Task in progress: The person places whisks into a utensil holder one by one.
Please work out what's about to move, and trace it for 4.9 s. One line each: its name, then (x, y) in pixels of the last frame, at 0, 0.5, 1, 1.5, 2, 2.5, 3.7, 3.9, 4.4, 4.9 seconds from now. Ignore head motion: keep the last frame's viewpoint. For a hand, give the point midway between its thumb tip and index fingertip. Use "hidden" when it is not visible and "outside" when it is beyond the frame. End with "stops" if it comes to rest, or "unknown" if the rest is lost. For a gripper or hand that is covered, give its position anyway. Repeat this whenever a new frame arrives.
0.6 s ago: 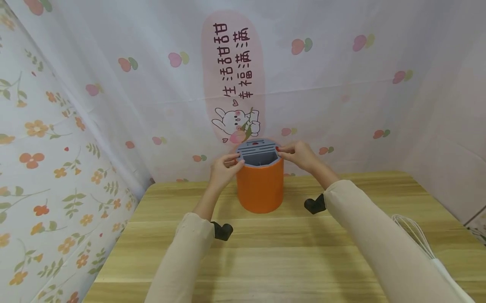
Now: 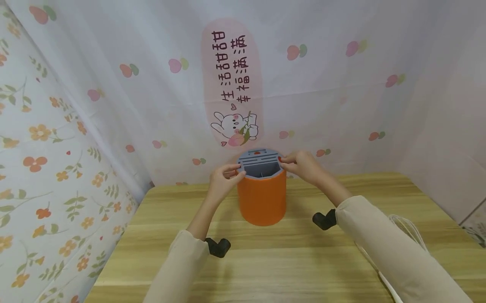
orange utensil holder with gray top: (262, 188) (265, 195) (269, 207) (272, 218) (275, 230) (276, 241) stops
left hand: (246, 169) (247, 178) (251, 189) (254, 201) (254, 213) (255, 225) stops
right hand: (283, 163) (286, 171) (294, 182) (300, 195) (305, 209) (308, 223) (362, 225) (372, 235) (390, 262) (405, 289)

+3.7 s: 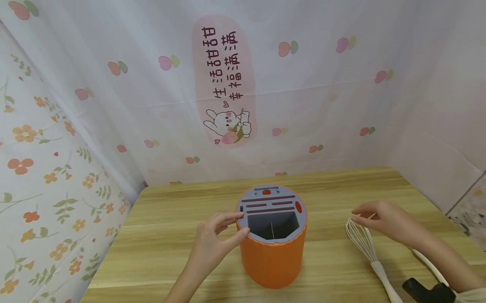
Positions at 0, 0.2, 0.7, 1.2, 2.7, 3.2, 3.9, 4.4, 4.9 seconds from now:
white whisk: (374, 261) (374, 261) (374, 261) (374, 261) (372, 257) (361, 241) (341, 222) (321, 212) (287, 203)
right hand: (355, 219) (364, 228) (381, 253) (396, 279) (388, 278) (373, 262) (353, 242) (337, 229) (307, 219)

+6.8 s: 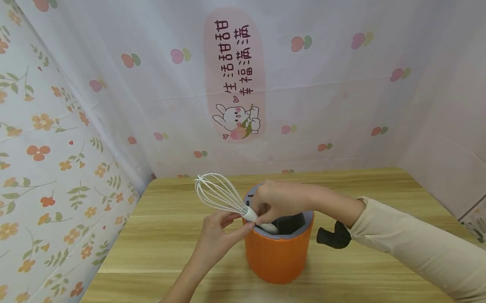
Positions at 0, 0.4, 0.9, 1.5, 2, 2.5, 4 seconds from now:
white whisk: (242, 210) (246, 211) (249, 212) (254, 216) (258, 219) (265, 221) (277, 225)
right hand: (261, 227) (265, 228) (268, 229) (266, 227) (269, 224) (278, 220) (345, 192)

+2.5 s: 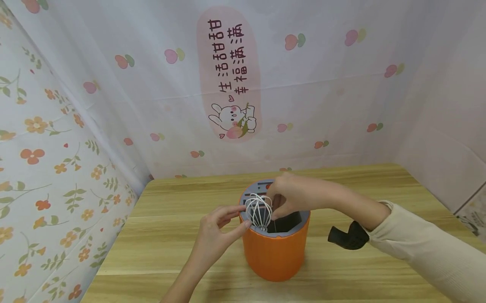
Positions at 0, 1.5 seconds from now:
white whisk: (261, 220) (273, 223)
right hand: (275, 218) (341, 189)

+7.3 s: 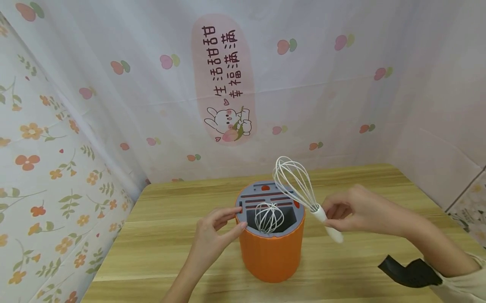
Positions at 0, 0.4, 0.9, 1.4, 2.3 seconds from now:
white whisk: (314, 207) (297, 194) (283, 188) (278, 195) hidden
right hand: (327, 225) (308, 215) (292, 210) (290, 217) unknown

